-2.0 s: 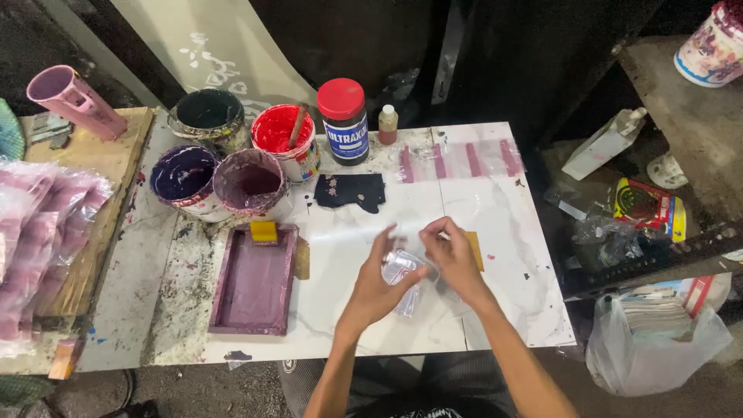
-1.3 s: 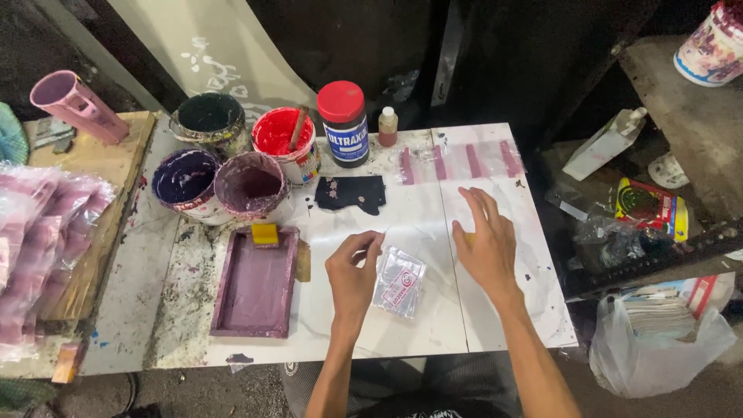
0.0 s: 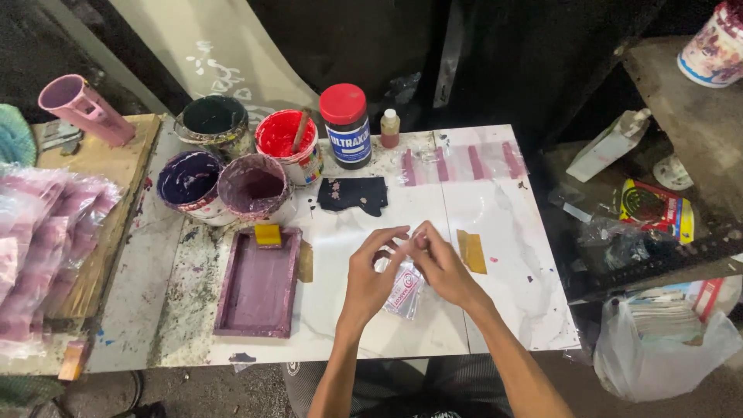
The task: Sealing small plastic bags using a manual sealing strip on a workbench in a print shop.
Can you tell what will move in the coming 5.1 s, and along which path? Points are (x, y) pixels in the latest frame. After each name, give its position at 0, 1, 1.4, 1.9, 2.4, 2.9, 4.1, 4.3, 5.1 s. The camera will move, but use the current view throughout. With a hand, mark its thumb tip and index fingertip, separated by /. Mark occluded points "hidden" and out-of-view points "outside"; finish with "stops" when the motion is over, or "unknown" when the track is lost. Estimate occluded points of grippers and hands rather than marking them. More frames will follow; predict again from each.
stack of small clear plastic bags: (403, 284) (403, 284) (403, 284) (403, 284) (403, 284) (403, 284) (403, 284) (403, 284) (404, 263)
scrap of clear plastic film: (409, 243) (456, 226) (411, 250) (394, 244) (426, 240) (413, 235) (509, 203) (548, 179) hidden
left hand: (409, 247)/(410, 226) (419, 279)/(423, 267) (422, 268)/(416, 234) (389, 236)/(385, 226) (422, 264)/(431, 255) (417, 250)/(410, 229) (394, 247)/(391, 231) (396, 250)/(393, 233) (398, 278)/(381, 254)
right hand: (408, 244)/(416, 251) (465, 213)/(453, 229) (419, 239)/(406, 240) (406, 251)/(394, 242) (440, 225)/(426, 239) (424, 235)/(403, 228) (517, 214)/(516, 207) (516, 220)/(568, 192) (408, 277)/(407, 255)

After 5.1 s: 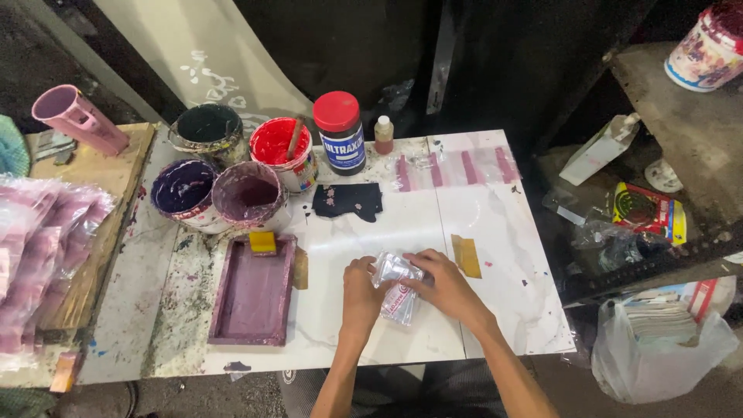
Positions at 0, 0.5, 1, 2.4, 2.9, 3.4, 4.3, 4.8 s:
stack of small clear plastic bags: (396, 271) (393, 277) (413, 258) (443, 232) (408, 233) (408, 237) (407, 257) (400, 256)
pack of clear plastic bags with red label: (398, 303) (398, 303) (418, 282) (534, 293) (529, 284) (530, 280) (514, 281) (514, 281)
left hand: (392, 284)/(375, 261) (401, 296)/(386, 274) (416, 262)/(403, 253) (436, 228)/(418, 218) (407, 229)/(381, 216) (408, 233)/(384, 219) (387, 241)/(390, 226) (381, 253)/(371, 226)
right hand: (401, 284)/(401, 261) (401, 293)/(397, 267) (426, 247)/(419, 217) (492, 236)/(485, 224) (486, 260)/(499, 248) (485, 270)/(487, 259) (413, 256)/(416, 250) (415, 266)/(404, 268)

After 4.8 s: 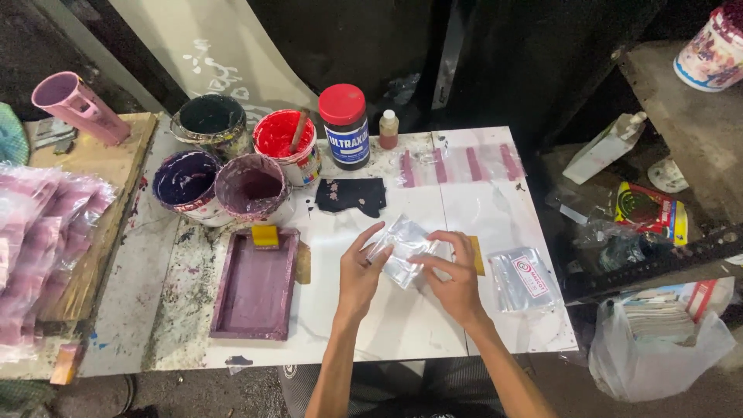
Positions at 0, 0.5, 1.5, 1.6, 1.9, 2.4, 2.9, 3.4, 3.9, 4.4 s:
left hand: (388, 247)/(378, 221) (392, 243)/(397, 231) (404, 259)/(395, 262) (406, 260)/(401, 250) (403, 263)/(397, 239) (388, 266)/(394, 239) (390, 267)/(397, 261) (388, 256)/(392, 257) (391, 262)/(397, 260) (368, 257)/(374, 251)
right hand: (422, 261)/(412, 263) (424, 256)/(431, 235) (427, 255)/(429, 240) (424, 255)/(426, 240) (422, 255)/(424, 243) (415, 263)/(418, 248) (409, 265)/(416, 249) (405, 261)/(409, 249) (408, 256)/(405, 253) (408, 267)/(406, 261)

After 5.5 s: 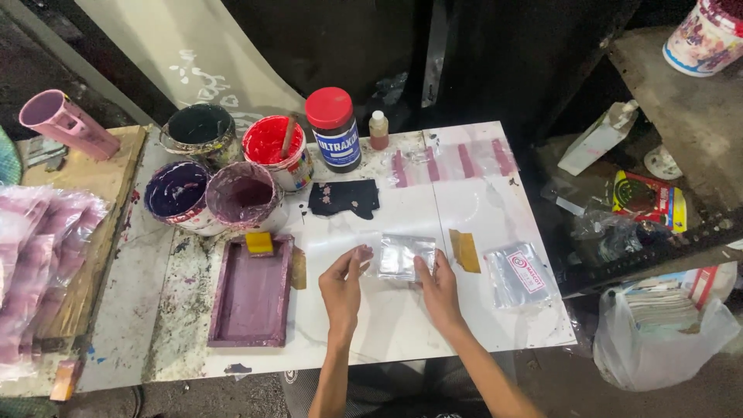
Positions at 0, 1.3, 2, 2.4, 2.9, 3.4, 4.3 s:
stack of small clear plastic bags: (405, 257) (365, 268) (365, 268) (378, 272) (384, 262) (386, 261) (391, 263)
left hand: (360, 253)/(366, 246) (397, 268)/(399, 269) (409, 272)/(410, 268) (402, 265)/(400, 258) (385, 262)/(355, 246) (379, 257)/(371, 241) (378, 260)/(365, 246)
right hand: (420, 260)/(427, 250) (401, 271)/(408, 262) (402, 274)/(396, 267) (406, 269)/(402, 264) (409, 257)/(410, 246) (408, 270)/(414, 255) (406, 268)/(414, 259)

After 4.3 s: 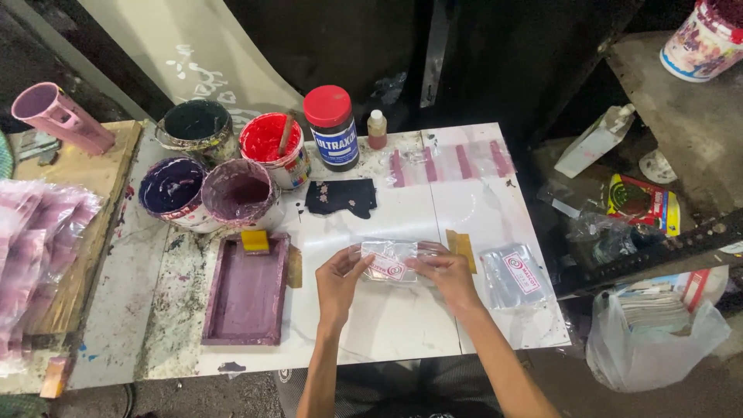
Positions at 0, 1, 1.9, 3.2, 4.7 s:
stack of small clear plastic bags: (389, 261) (389, 263) (396, 263) (421, 258) (398, 267)
single clear bag with red label: (387, 264) (384, 266) (384, 266) (326, 249) (389, 261)
left hand: (376, 258)/(363, 244) (372, 263)/(366, 257) (369, 263)/(364, 259) (329, 248)/(311, 248) (387, 252)/(398, 229)
right hand: (403, 266)/(412, 258) (400, 277)/(406, 273) (406, 274)/(411, 266) (425, 260)/(434, 254) (402, 257)/(397, 252)

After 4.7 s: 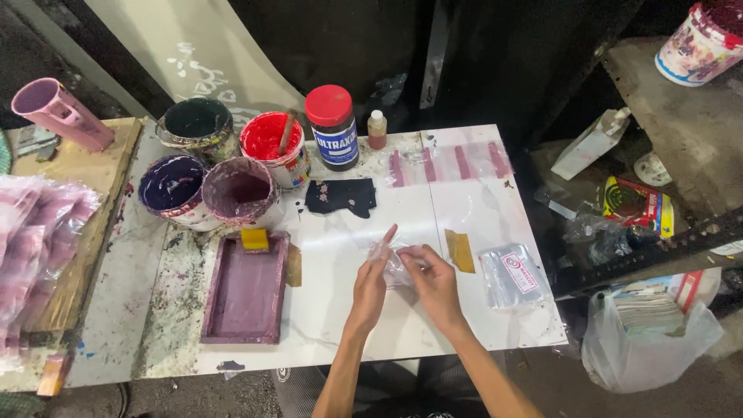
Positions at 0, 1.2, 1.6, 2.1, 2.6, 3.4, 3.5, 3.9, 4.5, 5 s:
single clear bag with red label: (389, 260) (398, 263) (401, 268) (399, 265) (394, 265) (391, 265) (389, 265) (394, 260) (393, 266) (397, 268)
left hand: (387, 251)/(397, 229) (395, 258)/(382, 235) (385, 264)/(388, 254) (405, 267)/(383, 248) (386, 249)/(375, 250) (376, 247)/(373, 245) (375, 248)/(373, 243) (375, 244)/(364, 245) (372, 243)/(354, 248) (383, 260)/(391, 251)
right hand: (402, 257)/(396, 252) (422, 247)/(410, 243) (421, 249)/(408, 245) (415, 253)/(411, 252) (397, 262)/(400, 252) (400, 262)/(397, 257) (401, 265)/(399, 253) (412, 259)/(426, 248) (388, 281)/(392, 255) (415, 261)/(407, 250)

